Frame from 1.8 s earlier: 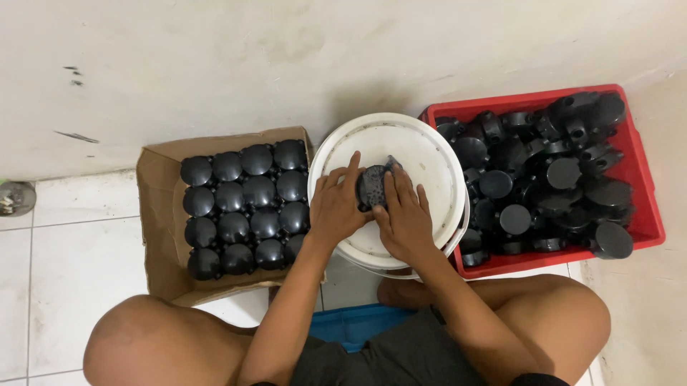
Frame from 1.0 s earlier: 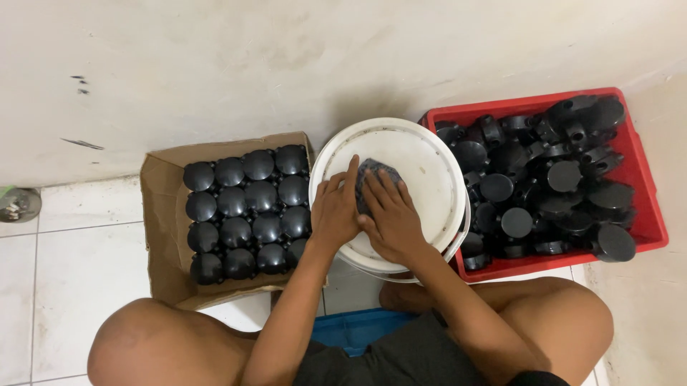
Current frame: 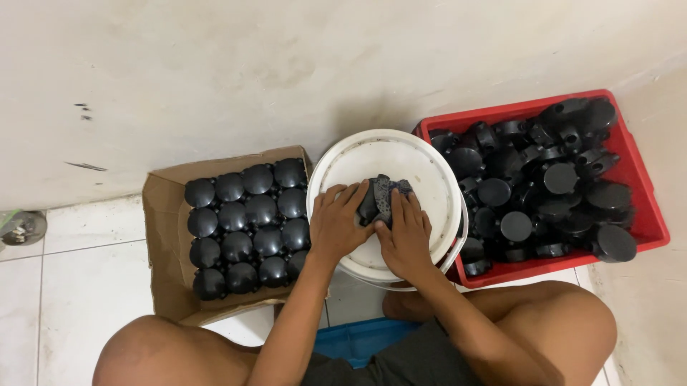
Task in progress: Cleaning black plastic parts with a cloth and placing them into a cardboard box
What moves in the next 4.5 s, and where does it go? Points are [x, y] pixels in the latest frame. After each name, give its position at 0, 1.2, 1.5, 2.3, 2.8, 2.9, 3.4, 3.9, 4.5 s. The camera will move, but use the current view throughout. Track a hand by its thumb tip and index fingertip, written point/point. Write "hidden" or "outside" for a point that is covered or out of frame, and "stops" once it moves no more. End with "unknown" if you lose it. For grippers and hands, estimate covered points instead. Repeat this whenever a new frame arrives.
blue patterned cloth: [389, 197] [402, 209] [405, 205] [401, 197] [410, 196] [419, 196] [426, 177] [380, 182] [387, 185]
round black plastic part: [374, 203] [375, 198] [374, 198] [382, 190] [379, 191] [378, 191] [380, 193] [372, 196] [371, 193]
left hand: [377, 220]/[369, 180] [380, 220]/[366, 179] [381, 221]/[364, 184] [371, 220]/[370, 182] [374, 215]/[365, 195] [375, 214]/[364, 192] [380, 217]/[361, 171] [369, 218]/[355, 171] [379, 217]/[354, 170]
right hand: [378, 221]/[395, 190] [398, 210]/[405, 191] [398, 202]/[400, 199] [380, 224]/[382, 197] [419, 194]/[411, 204] [424, 176]/[419, 171] [436, 186]/[429, 167] [367, 224]/[356, 200] [387, 207]/[396, 180]

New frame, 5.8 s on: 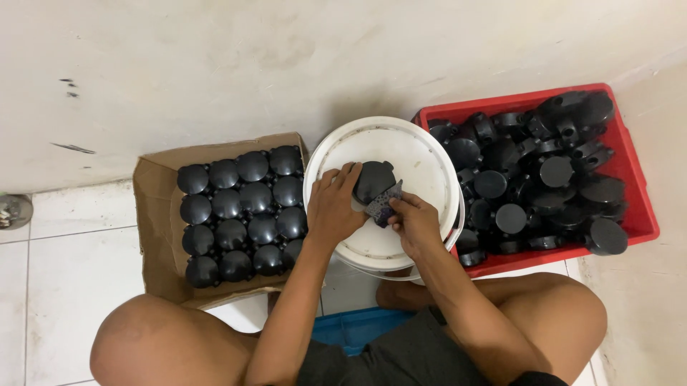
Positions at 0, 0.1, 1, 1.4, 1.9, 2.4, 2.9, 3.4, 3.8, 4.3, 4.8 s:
blue patterned cloth: [383, 205] [383, 207] [386, 205] [379, 210] [428, 190] [394, 194] [399, 201] [387, 186] [393, 175] [391, 166] [390, 168]
round black plastic part: [374, 181] [374, 183] [362, 189] [362, 189] [368, 191] stops
left hand: [367, 207]/[360, 164] [366, 208]/[360, 165] [371, 213]/[371, 176] [371, 215]/[371, 180] [366, 215]/[379, 186] [357, 211]/[381, 186] [372, 218]/[382, 181] [364, 206]/[363, 174] stops
right hand: [391, 201]/[393, 192] [388, 203]/[393, 195] [389, 194]/[401, 168] [379, 208]/[392, 189] [441, 185]/[448, 169] [397, 192]/[404, 163] [393, 190]/[403, 179] [371, 232]/[368, 194] [381, 213]/[377, 174] [385, 196]/[385, 166] [406, 182]/[372, 198]

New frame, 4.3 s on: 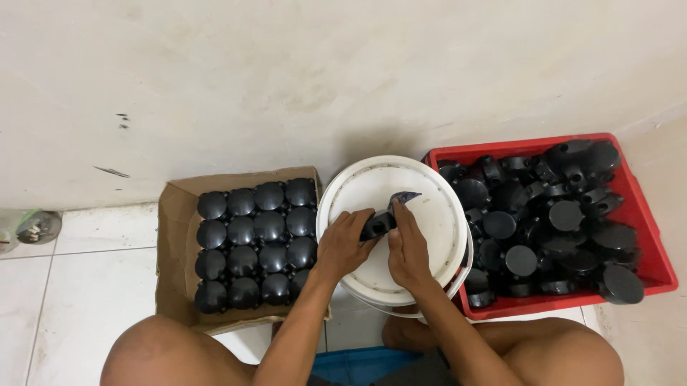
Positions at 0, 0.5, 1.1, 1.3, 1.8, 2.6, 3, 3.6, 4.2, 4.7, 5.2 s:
blue patterned cloth: [401, 200] [401, 202] [400, 203] [399, 204] [382, 208] [382, 201] [384, 192] [397, 212] [389, 213] [399, 224] [401, 221]
round black plastic part: [379, 223] [379, 223] [378, 219] [381, 219] [363, 227] [366, 228] [375, 220] stops
left hand: [376, 235]/[374, 211] [377, 236]/[372, 209] [380, 232]/[371, 207] [376, 233]/[369, 207] [370, 226]/[366, 215] [368, 226]/[366, 215] [372, 231]/[372, 208] [382, 248]/[368, 189] [377, 241]/[368, 192] [375, 237]/[368, 197] [377, 235]/[368, 197]
right hand: [395, 228]/[396, 200] [416, 217]/[382, 230] [428, 213]/[387, 220] [449, 212]/[407, 199] [363, 263]/[364, 234] [363, 259]/[363, 220] [385, 231]/[387, 200] [389, 235]/[422, 201] [379, 246]/[371, 228] [368, 270]/[369, 229] [368, 258]/[377, 220]

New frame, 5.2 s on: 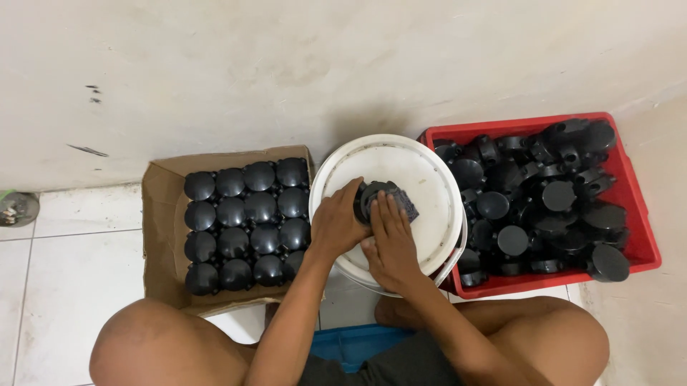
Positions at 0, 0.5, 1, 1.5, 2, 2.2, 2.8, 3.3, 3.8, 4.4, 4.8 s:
blue patterned cloth: [395, 202] [398, 194] [398, 188] [394, 185] [400, 194] [402, 188] [402, 216] stops
round black plastic part: [369, 202] [370, 202] [368, 200] [366, 200] [376, 204] [375, 206] [394, 207] [403, 205] [405, 200] stops
left hand: [371, 216]/[361, 178] [372, 222]/[358, 179] [367, 218]/[359, 178] [372, 219]/[359, 178] [381, 227]/[360, 179] [368, 227]/[363, 180] [383, 237]/[371, 190] [388, 223]/[384, 192] [395, 218]/[389, 194] [396, 221]/[389, 197] [398, 217]/[388, 191]
right hand: [361, 240]/[371, 201] [372, 223]/[383, 188] [369, 214]/[378, 180] [366, 215]/[371, 180] [384, 218]/[400, 190] [364, 226]/[377, 205] [412, 212]/[414, 194] [424, 208]/[429, 199] [425, 203]/[430, 195] [425, 207]/[431, 199] [426, 201]/[432, 195]

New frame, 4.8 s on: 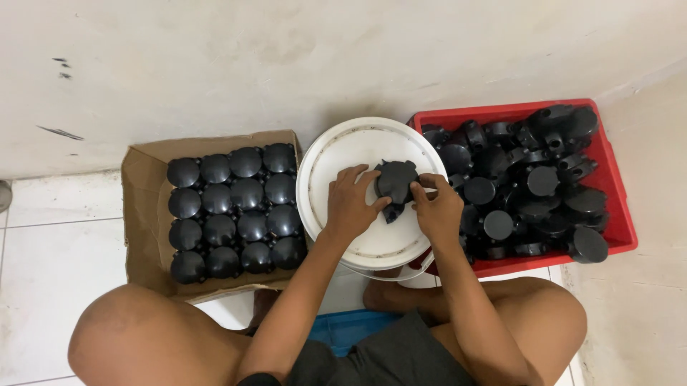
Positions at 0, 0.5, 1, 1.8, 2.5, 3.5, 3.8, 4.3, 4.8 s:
round black plastic part: [396, 182] [368, 177] [317, 168] [221, 223] [236, 227] [240, 221] [241, 221] [231, 216] hidden
left hand: [387, 199]/[377, 173] [348, 195]/[353, 154] [297, 177]/[294, 151] [219, 222]/[206, 214] [241, 232]/[230, 225] [248, 230]/[236, 230] [246, 230]/[236, 232] [226, 199]/[217, 197] [304, 140]/[314, 148]
right hand: [415, 183]/[421, 177] [388, 184]/[399, 165] [345, 178]/[356, 161] [236, 232]/[246, 221] [242, 244]/[252, 234] [242, 240]/[248, 228] [243, 239]/[249, 227] [242, 212]/[245, 196] [338, 143]/[334, 143]

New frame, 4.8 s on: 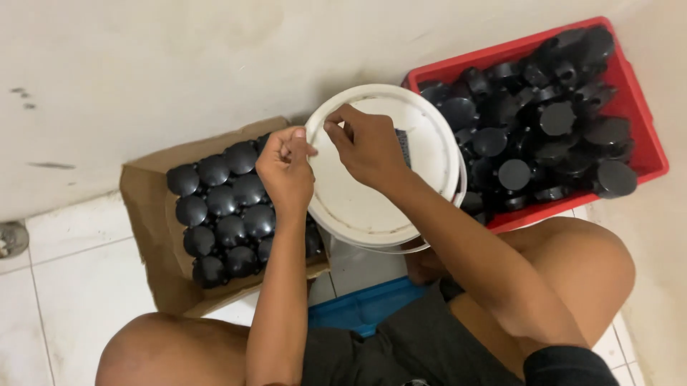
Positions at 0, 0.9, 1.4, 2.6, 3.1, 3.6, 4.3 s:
round black plastic part: [489, 143] [489, 143] hidden [517, 126] [557, 118] [519, 96] [365, 161]
left hand: [295, 131]/[307, 136] [532, 140]/[526, 134] [531, 143]/[527, 127] [520, 134]/[514, 117] [551, 123]/[546, 101] [508, 96]/[506, 67] [346, 164]/[338, 148]
right hand: [332, 127]/[328, 128] [572, 134]/[566, 132] [537, 118]/[532, 112] [545, 128]/[539, 124] [570, 120]/[587, 121] [563, 89]/[550, 103] [392, 162]/[388, 156]

